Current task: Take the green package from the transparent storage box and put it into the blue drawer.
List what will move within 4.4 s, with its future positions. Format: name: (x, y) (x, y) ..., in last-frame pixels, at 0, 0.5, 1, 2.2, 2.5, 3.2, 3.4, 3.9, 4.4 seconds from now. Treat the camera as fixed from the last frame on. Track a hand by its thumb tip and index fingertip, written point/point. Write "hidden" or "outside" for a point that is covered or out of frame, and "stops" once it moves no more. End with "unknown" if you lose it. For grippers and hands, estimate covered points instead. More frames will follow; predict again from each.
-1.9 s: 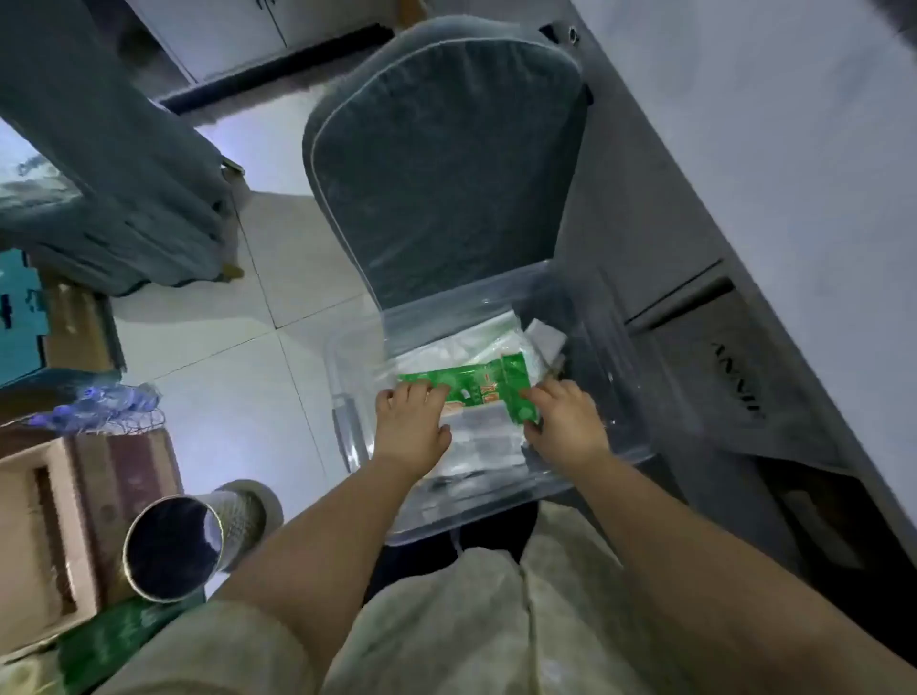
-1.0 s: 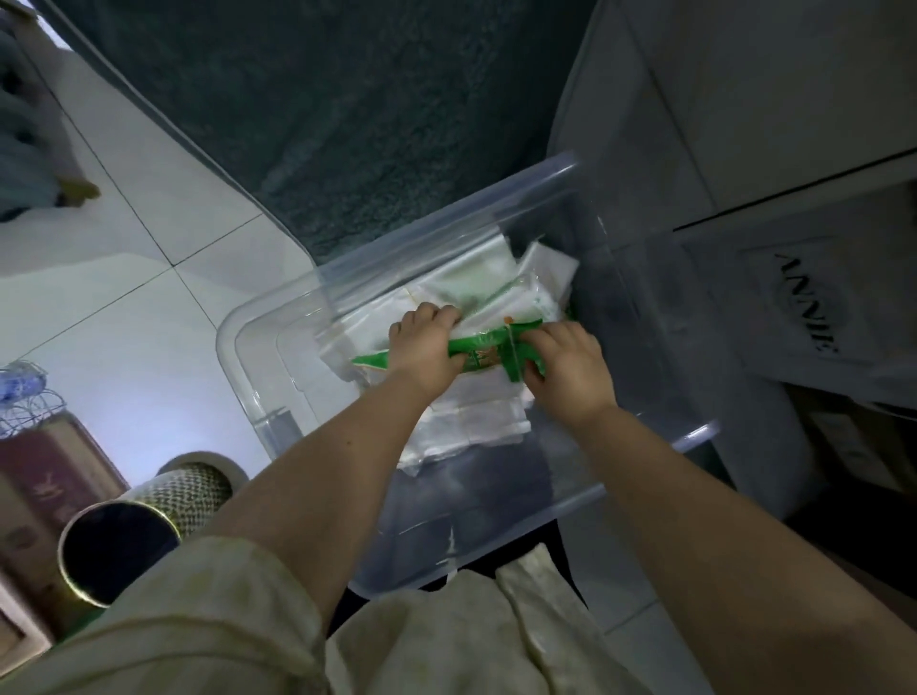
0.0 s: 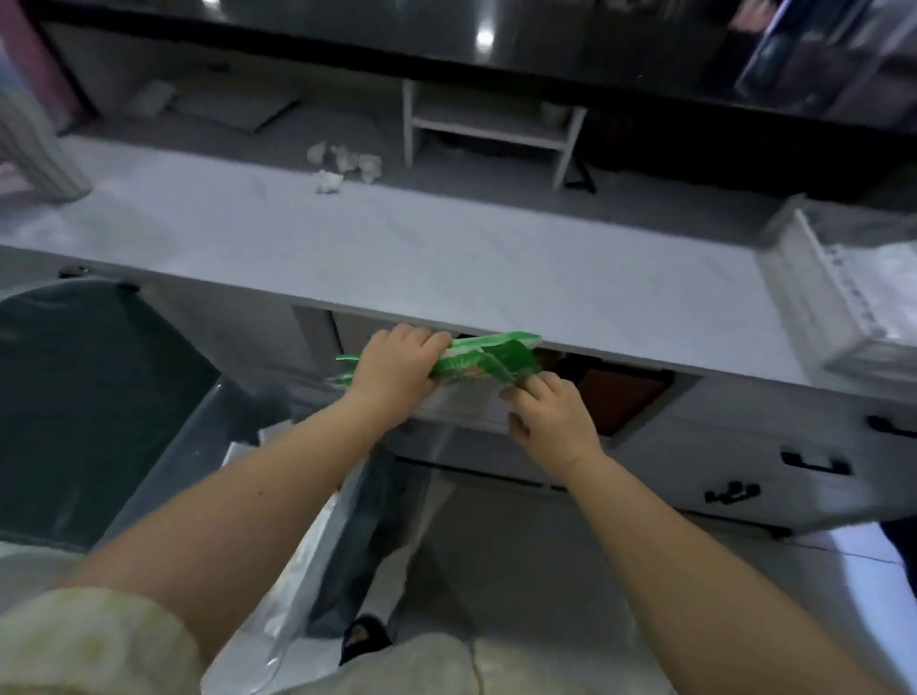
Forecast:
green plastic package: (444, 361) (882, 399) outside outside outside outside outside outside outside
left hand: (424, 390)/(434, 351) (875, 410)/(903, 377) outside outside outside outside outside outside outside
right hand: (526, 417)/(518, 405) outside outside outside outside outside outside outside outside

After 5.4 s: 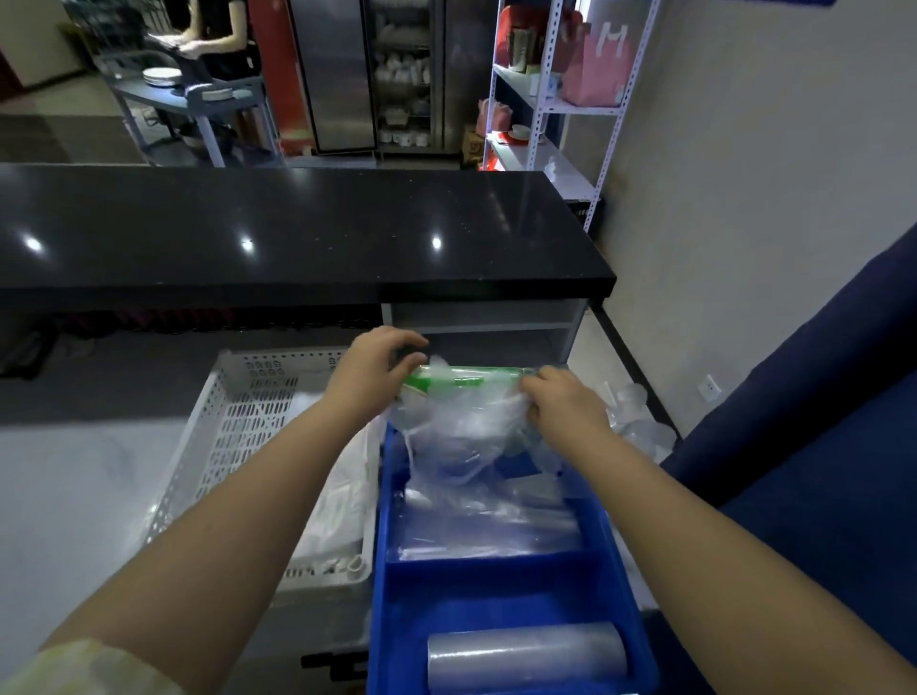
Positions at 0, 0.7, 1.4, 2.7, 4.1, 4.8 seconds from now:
green plastic package: (461, 381) (468, 359) stops
crumpled clear plastic gloves: (484, 427) (461, 445) (466, 442) (471, 437) (478, 437) (476, 400)
left hand: (421, 356)/(424, 341) (442, 460)/(444, 418) (450, 451)/(450, 413) (443, 451)/(439, 447) (469, 459)/(458, 468) (461, 424)/(454, 403)
right hand: (535, 405)/(523, 387) (471, 444)/(463, 417) (495, 462)/(482, 442) (492, 423)/(484, 405) (501, 447)/(495, 440) (507, 412)/(498, 404)

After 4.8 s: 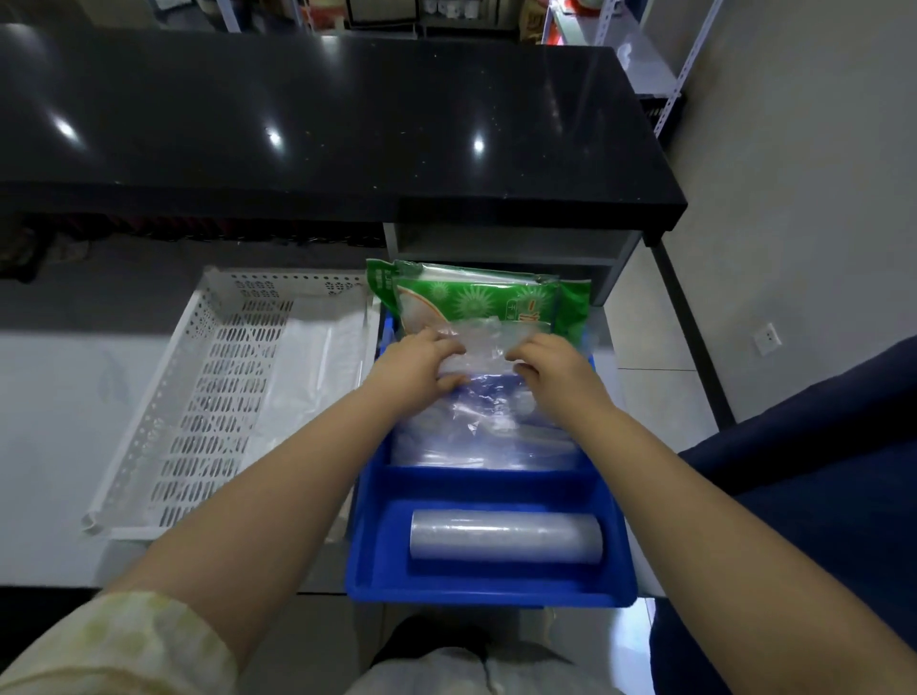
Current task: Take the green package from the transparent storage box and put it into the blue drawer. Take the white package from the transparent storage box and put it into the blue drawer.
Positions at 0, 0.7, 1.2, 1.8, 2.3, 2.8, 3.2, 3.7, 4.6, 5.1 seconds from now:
crumpled clear plastic gloves: (484, 353) (489, 348) (477, 336) (486, 362) (487, 358) (462, 351) stops
left hand: (466, 376)/(462, 349) (459, 373)/(458, 367) (439, 334)/(439, 291) (468, 358)/(469, 348) (469, 349)/(471, 346) (388, 340)/(386, 315) (57, 471)/(43, 438) outside outside outside
right hand: (521, 367)/(511, 356) (538, 373)/(531, 373) (529, 313)/(527, 314) (507, 364)/(501, 366) (505, 359)/(496, 348) (438, 329)/(421, 312) (123, 449)/(100, 422) outside outside outside

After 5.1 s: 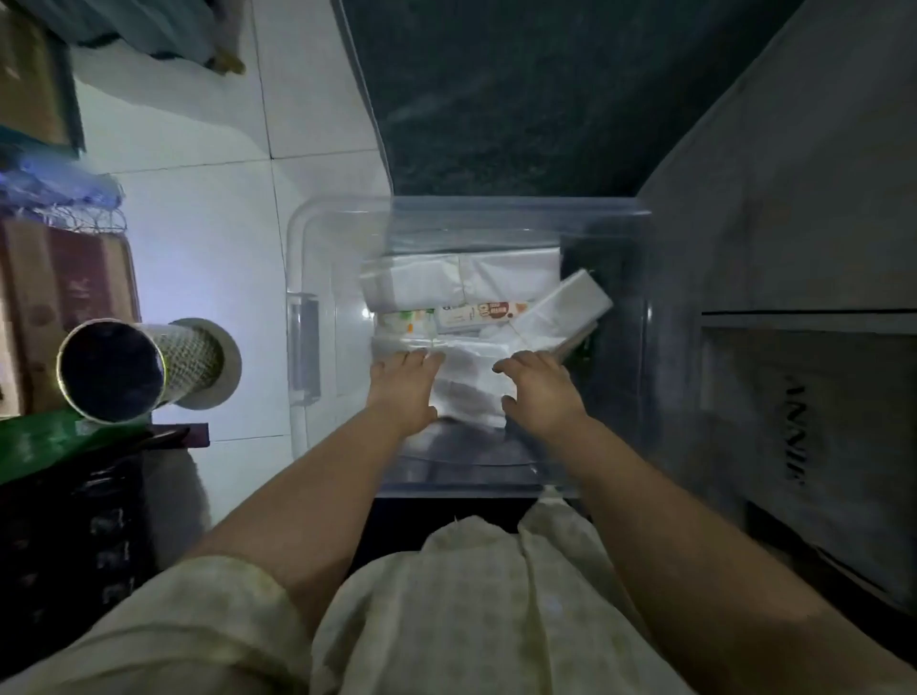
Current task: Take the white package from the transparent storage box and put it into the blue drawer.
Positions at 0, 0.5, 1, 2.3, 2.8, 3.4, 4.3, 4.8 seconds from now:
flat white package of bags: (451, 380) (446, 388) (443, 381) outside outside hidden outside hidden
left hand: (434, 407)/(438, 349) (452, 406)/(462, 360) (442, 375)/(450, 364) outside outside outside outside outside
right hand: (509, 396)/(498, 365) (506, 374)/(498, 355) (519, 378)/(519, 352) outside outside outside outside outside

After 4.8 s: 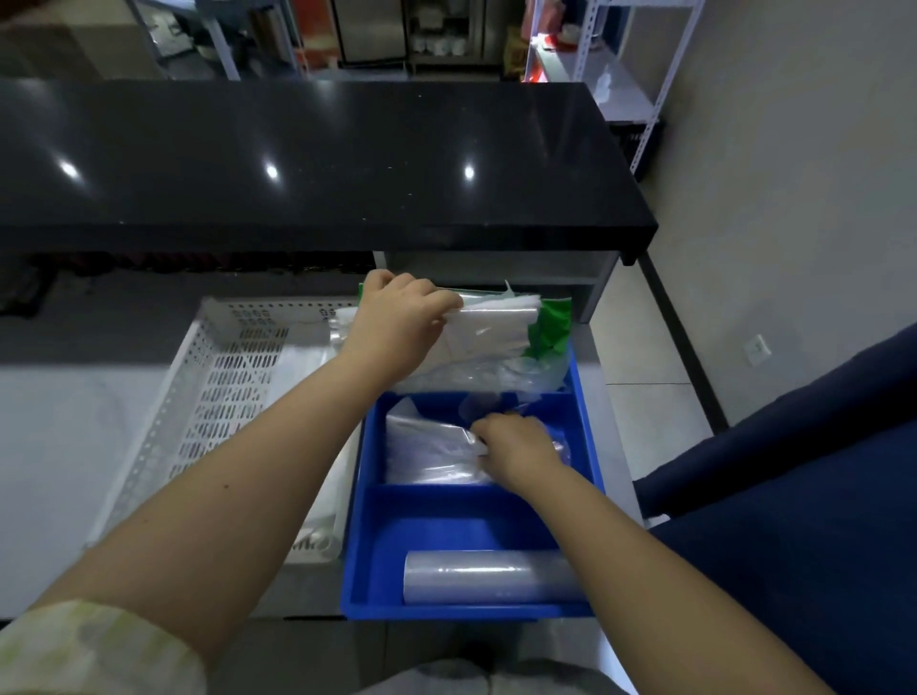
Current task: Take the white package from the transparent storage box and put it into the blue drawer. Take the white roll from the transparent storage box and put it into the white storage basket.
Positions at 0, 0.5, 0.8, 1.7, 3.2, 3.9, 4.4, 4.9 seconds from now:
folded clear plastic bags: (461, 450) (491, 448) (541, 486) (492, 398) (475, 439) (484, 410) (484, 410) hidden
flat white package of bags: (441, 331) (414, 404) (487, 455) (460, 505) (460, 505) (460, 505) hidden hidden
left hand: (434, 317)/(449, 305) (452, 342)/(472, 325) (512, 380)/(531, 363) (454, 358)/(446, 320) (454, 476)/(453, 432) (394, 447)/(383, 409) outside outside
right hand: (487, 446)/(477, 437) (526, 481)/(515, 467) (585, 515)/(576, 503) (537, 387)/(531, 375) (497, 465)/(492, 450) (417, 438)/(408, 421) outside outside

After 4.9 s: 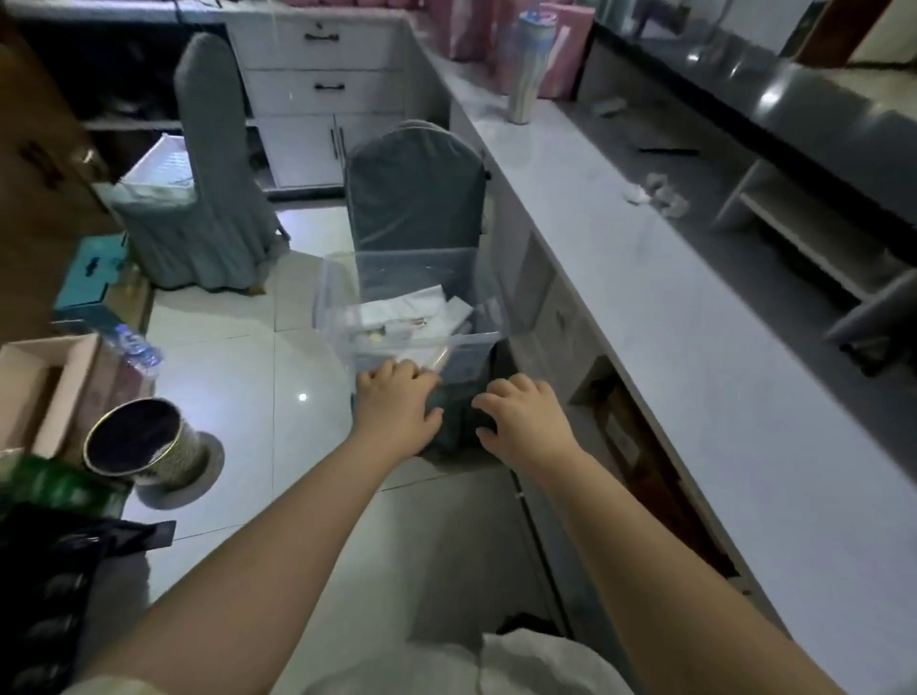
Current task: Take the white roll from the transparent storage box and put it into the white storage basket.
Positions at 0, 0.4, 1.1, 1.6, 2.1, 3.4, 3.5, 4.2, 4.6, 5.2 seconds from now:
banded white roll of bags: (397, 308) (397, 308) (397, 308) (396, 307) (396, 308) (546, 184) (580, 196) outside outside outside
banded white roll of bags: (434, 330) (434, 330) (434, 330) (433, 333) (430, 329) (543, 207) (570, 220) outside outside outside
left hand: (440, 407)/(437, 380) (399, 323)/(391, 308) (385, 311)/(384, 293) (394, 314)/(390, 298) (391, 308)/(392, 307) (546, 171)/(550, 174) (579, 183)/(582, 186) outside outside outside
right hand: (478, 425)/(474, 397) (443, 332)/(438, 318) (434, 311)/(422, 306) (438, 331)/(425, 318) (439, 325)/(434, 322) (553, 213)/(551, 206) (583, 225)/(578, 221) outside outside outside

